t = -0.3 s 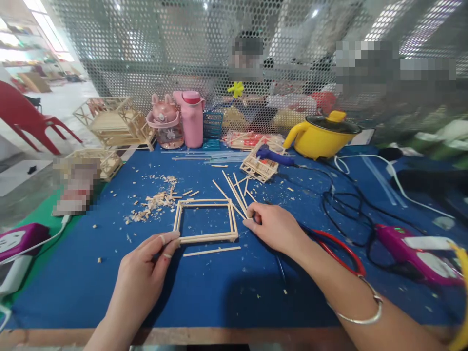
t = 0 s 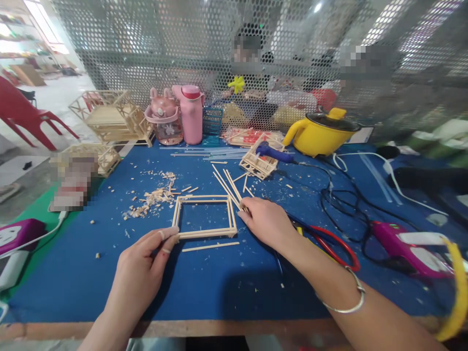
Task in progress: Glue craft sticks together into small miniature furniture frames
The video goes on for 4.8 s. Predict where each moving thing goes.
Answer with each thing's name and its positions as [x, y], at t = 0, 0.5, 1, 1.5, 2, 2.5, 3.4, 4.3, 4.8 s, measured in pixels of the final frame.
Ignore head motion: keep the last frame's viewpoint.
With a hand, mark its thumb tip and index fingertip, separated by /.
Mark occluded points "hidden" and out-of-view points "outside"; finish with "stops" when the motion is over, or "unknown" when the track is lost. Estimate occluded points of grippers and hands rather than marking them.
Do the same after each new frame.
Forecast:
thin wooden craft stick: [228, 193] [222, 198] [209, 224] [209, 228] [209, 228] [209, 231] stops
thin wooden craft stick: [230, 190] [219, 199] [211, 230] [210, 232] [209, 243] [207, 244] [207, 293] [121, 216] [124, 214]
left hand: [176, 238]/[179, 231] [174, 236]/[180, 231] [175, 235]/[169, 218] [174, 235]/[174, 227] [175, 237]/[175, 228] [173, 240]/[173, 231] [168, 243]/[161, 225] [157, 237]/[151, 221] [170, 238]/[172, 234]
right hand: [243, 210]/[245, 213] [256, 209]/[252, 212] [245, 221]/[240, 223] [244, 224]/[239, 227] [243, 225]/[239, 230] [246, 228]/[244, 234] [241, 230]/[239, 236] stops

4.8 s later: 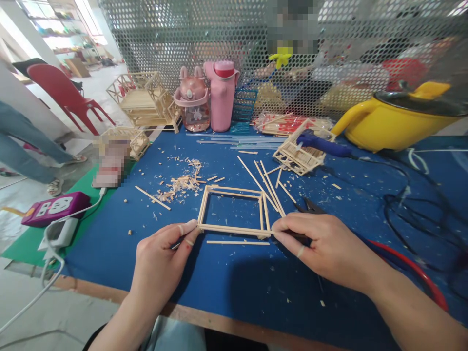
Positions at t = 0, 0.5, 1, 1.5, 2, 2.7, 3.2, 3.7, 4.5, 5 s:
blue-handled cutting pliers: [312, 209] [312, 209] [312, 209] [312, 209] [322, 212] [337, 218] hidden hidden [312, 246] [298, 249]
thin wooden craft stick: [234, 229] [234, 229] [234, 229] [246, 225] [276, 228] [269, 207] [298, 258] [295, 263] [264, 220] [265, 230]
left hand: [196, 230]/[198, 225] [198, 231]/[198, 225] [198, 231]/[198, 225] [232, 244]/[236, 214] [272, 235]/[257, 249] [248, 218]/[238, 236] [284, 282]/[284, 279] [286, 289]/[277, 278] [265, 232]/[250, 251] [268, 244]/[251, 259]
right hand: [278, 233]/[274, 239] [282, 234]/[274, 239] [276, 235]/[273, 241] [276, 235]/[274, 237] [294, 239]/[284, 230] [350, 234]/[345, 241] unknown

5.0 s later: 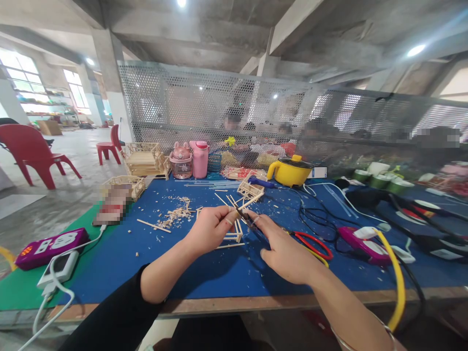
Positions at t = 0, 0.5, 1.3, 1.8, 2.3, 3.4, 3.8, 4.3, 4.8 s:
blue-handled cutting pliers: [253, 224] [255, 225] [269, 212] [269, 227] stops
thin wooden craft stick: [235, 210] [230, 216] [232, 215] [230, 215] [219, 224] [221, 233] [217, 232] [218, 233] [222, 233]
left hand: [237, 212]/[232, 230] [240, 217]/[236, 230] [238, 217]/[226, 229] [226, 219]/[235, 201] [186, 209]/[184, 198] [201, 231]/[202, 235] [197, 238]/[193, 232] [195, 235]/[197, 238] [210, 234]/[213, 218]
right hand: [267, 248]/[244, 211] [266, 244]/[245, 212] [268, 231]/[253, 208] [254, 220]/[262, 205] [240, 226]/[238, 230] [243, 230]/[238, 231] [243, 230]/[237, 233] [241, 235]/[236, 237] [239, 235]/[235, 236]

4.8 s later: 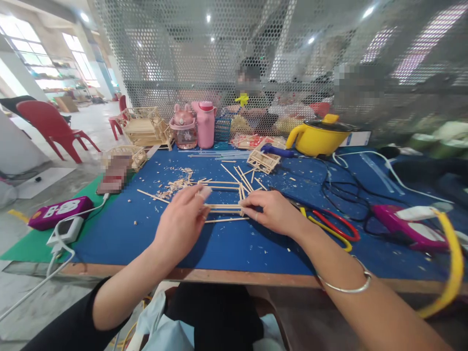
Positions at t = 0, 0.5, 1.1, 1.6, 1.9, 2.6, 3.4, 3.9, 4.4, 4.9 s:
rectangular craft stick frame: [222, 198] [222, 198] [222, 198] [222, 198] [222, 198] [222, 198] [215, 182] [211, 191] stops
thin wooden craft stick: [224, 206] [237, 207] [237, 207] [220, 206] [220, 206] [220, 206] [214, 190] [221, 185] [214, 185] [229, 204]
pair of long wooden craft sticks: hidden hidden [250, 180] [250, 180] [250, 180] [240, 141] [219, 167] [221, 175] [223, 195] [300, 183]
left hand: [208, 206]/[213, 189] [220, 207]/[230, 209] [227, 207]/[231, 210] [169, 202]/[168, 190] [183, 224]/[185, 214] [182, 213]/[185, 206] [190, 188]/[193, 176] [219, 158]/[223, 149] [212, 160]/[214, 153] [228, 172]/[233, 166]
right hand: [243, 209]/[239, 210] [255, 208]/[253, 203] [263, 198]/[256, 196] [266, 186]/[263, 188] [277, 185]/[274, 187] [254, 166]/[252, 171] [235, 182]/[240, 195] [229, 195]/[223, 211] [228, 199]/[229, 209] [261, 178]/[263, 175]

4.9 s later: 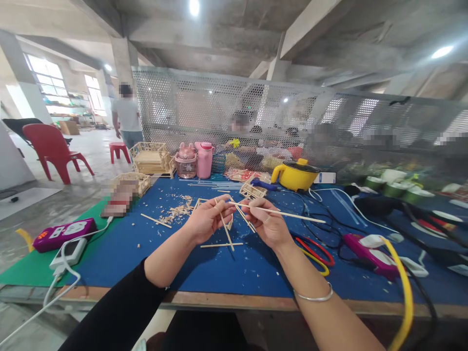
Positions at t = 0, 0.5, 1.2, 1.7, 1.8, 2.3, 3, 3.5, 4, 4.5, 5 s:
thin wooden craft stick: [226, 228] [218, 212] [219, 207] [208, 200] [208, 200] [210, 204] [219, 209] stops
pair of long wooden craft sticks: [276, 212] [253, 204] [233, 208] [220, 202] [217, 201] [222, 204] [224, 211] stops
left hand: [226, 201]/[230, 197] [216, 190]/[216, 191] [208, 187]/[204, 176] [198, 183]/[191, 177] [201, 184]/[194, 179] [197, 187]/[192, 183] [219, 195]/[214, 186] [221, 196]/[216, 182] [217, 193]/[214, 192] [220, 193]/[216, 190] [197, 182]/[210, 177]
right hand: [251, 207]/[253, 205] [260, 203]/[254, 205] [238, 215]/[232, 211] [254, 218]/[255, 186] [253, 212]/[246, 195] [245, 232]/[241, 204] [227, 219]/[224, 219] [229, 219]/[223, 220] [227, 219]/[226, 231] stops

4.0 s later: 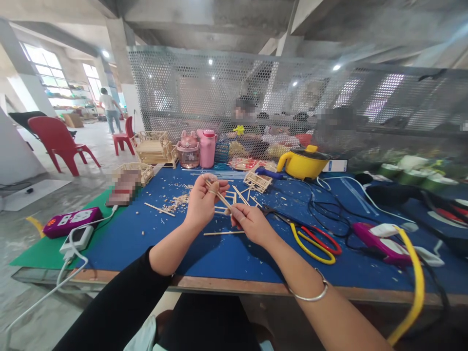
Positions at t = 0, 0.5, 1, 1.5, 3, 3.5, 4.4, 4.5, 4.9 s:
blue-handled cutting pliers: [276, 215] [276, 215] [276, 215] [276, 215] [274, 220] [274, 195] [253, 193] stops
thin wooden craft stick: [221, 199] [222, 198] [222, 198] [225, 200] [223, 208] [227, 208] [238, 202] [235, 201] [221, 204]
pair of long wooden craft sticks: [226, 202] [226, 201] [226, 201] [229, 204] [225, 193] [230, 195] [243, 193] [240, 193] [228, 190]
left hand: [220, 181]/[216, 180] [223, 181]/[218, 178] [198, 170]/[212, 165] [219, 184]/[220, 174] [233, 193]/[233, 193] [240, 198]/[242, 197] [246, 205]/[249, 213] [244, 200]/[247, 208] [236, 194]/[237, 195]
right hand: [230, 208]/[229, 220] [230, 209]/[231, 221] [231, 210]/[230, 220] [232, 209]/[233, 221] [286, 222]/[287, 217] [290, 196]/[287, 195] [255, 212]/[231, 187] [254, 209]/[235, 179] [262, 211]/[247, 188]

